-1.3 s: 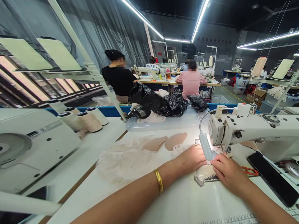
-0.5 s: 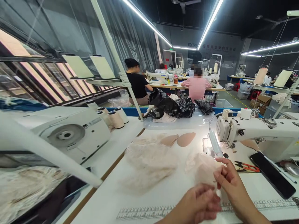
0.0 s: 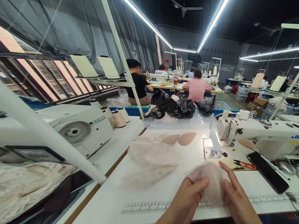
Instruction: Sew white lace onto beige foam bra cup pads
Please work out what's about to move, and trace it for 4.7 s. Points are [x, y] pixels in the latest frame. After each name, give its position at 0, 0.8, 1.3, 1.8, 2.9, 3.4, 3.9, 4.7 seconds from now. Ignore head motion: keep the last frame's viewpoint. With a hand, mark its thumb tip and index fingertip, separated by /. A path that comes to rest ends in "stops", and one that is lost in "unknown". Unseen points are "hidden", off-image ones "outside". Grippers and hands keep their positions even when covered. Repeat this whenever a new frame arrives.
beige foam bra cup with white lace: [211, 182] [212, 177] [215, 171] [214, 177] [217, 179] [216, 173] [215, 170] [214, 161]
left hand: [211, 178]/[215, 168] [211, 163]/[213, 164] [215, 175]/[220, 174] [195, 174]/[203, 179] [199, 171]/[204, 173] [197, 164]/[201, 164] [200, 163]/[207, 165] [206, 159]/[204, 160]

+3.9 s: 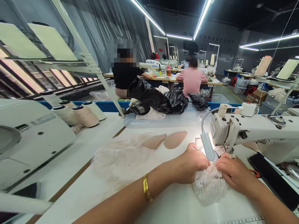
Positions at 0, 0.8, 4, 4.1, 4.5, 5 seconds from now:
beige foam bra cup with white lace: [210, 182] [208, 172] [214, 162] [214, 162] [212, 162] [209, 161]
left hand: [192, 172]/[200, 175] [200, 167]/[196, 169] [194, 162]/[201, 165] [193, 163]/[201, 165] [195, 162]/[200, 167] [198, 166]/[200, 171]

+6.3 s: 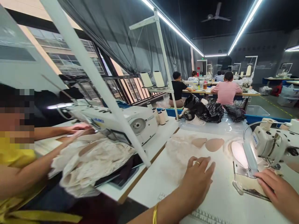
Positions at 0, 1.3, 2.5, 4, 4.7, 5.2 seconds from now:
beige foam bra cup pad: [199, 142] [202, 141] [252, 186] [230, 159] [240, 178] [241, 177]
white lace piece: hidden [219, 186] [224, 200] [206, 177] [211, 186] [213, 187]
left hand: [209, 179]/[214, 167] [201, 145]/[201, 141] [214, 188]/[216, 174] unknown
right hand: [259, 181]/[253, 177] [249, 184]/[239, 192] [275, 161]/[272, 160] [256, 177]/[245, 178] [258, 184]/[246, 185] [259, 184]/[247, 184]

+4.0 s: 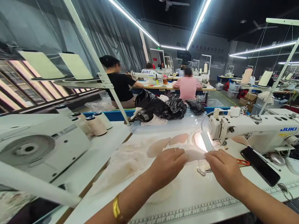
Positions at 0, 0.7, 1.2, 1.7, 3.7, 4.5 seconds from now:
beige foam bra cup pad: [192, 153] [203, 166] [204, 165] [204, 167] [214, 174] [216, 188]
white lace piece: [171, 180] [179, 185] [181, 185] [182, 186] [204, 171] [208, 182]
right hand: [213, 160]/[205, 164] [216, 164]/[209, 168] [217, 164]/[209, 168] [216, 164]/[208, 164] [214, 192]/[217, 170] [225, 185]/[226, 169]

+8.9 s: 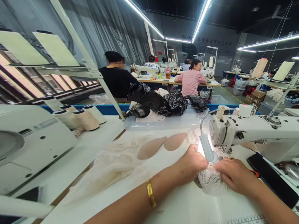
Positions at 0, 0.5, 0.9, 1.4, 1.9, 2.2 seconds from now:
beige foam bra cup pad: [210, 171] [214, 164] [212, 165] [183, 155] [179, 156] [173, 156]
white lace piece: [210, 178] [215, 171] [213, 172] [182, 155] [179, 157] [173, 157]
left hand: [203, 166]/[201, 171] [206, 162]/[205, 168] [208, 169]/[207, 171] [205, 173]/[205, 169] [198, 170]/[194, 170] [207, 177]/[205, 176]
right hand: [223, 171]/[217, 175] [224, 161]/[218, 161] [223, 162]/[217, 163] [206, 173]/[201, 166] [217, 167]/[213, 167] [206, 172]/[207, 166]

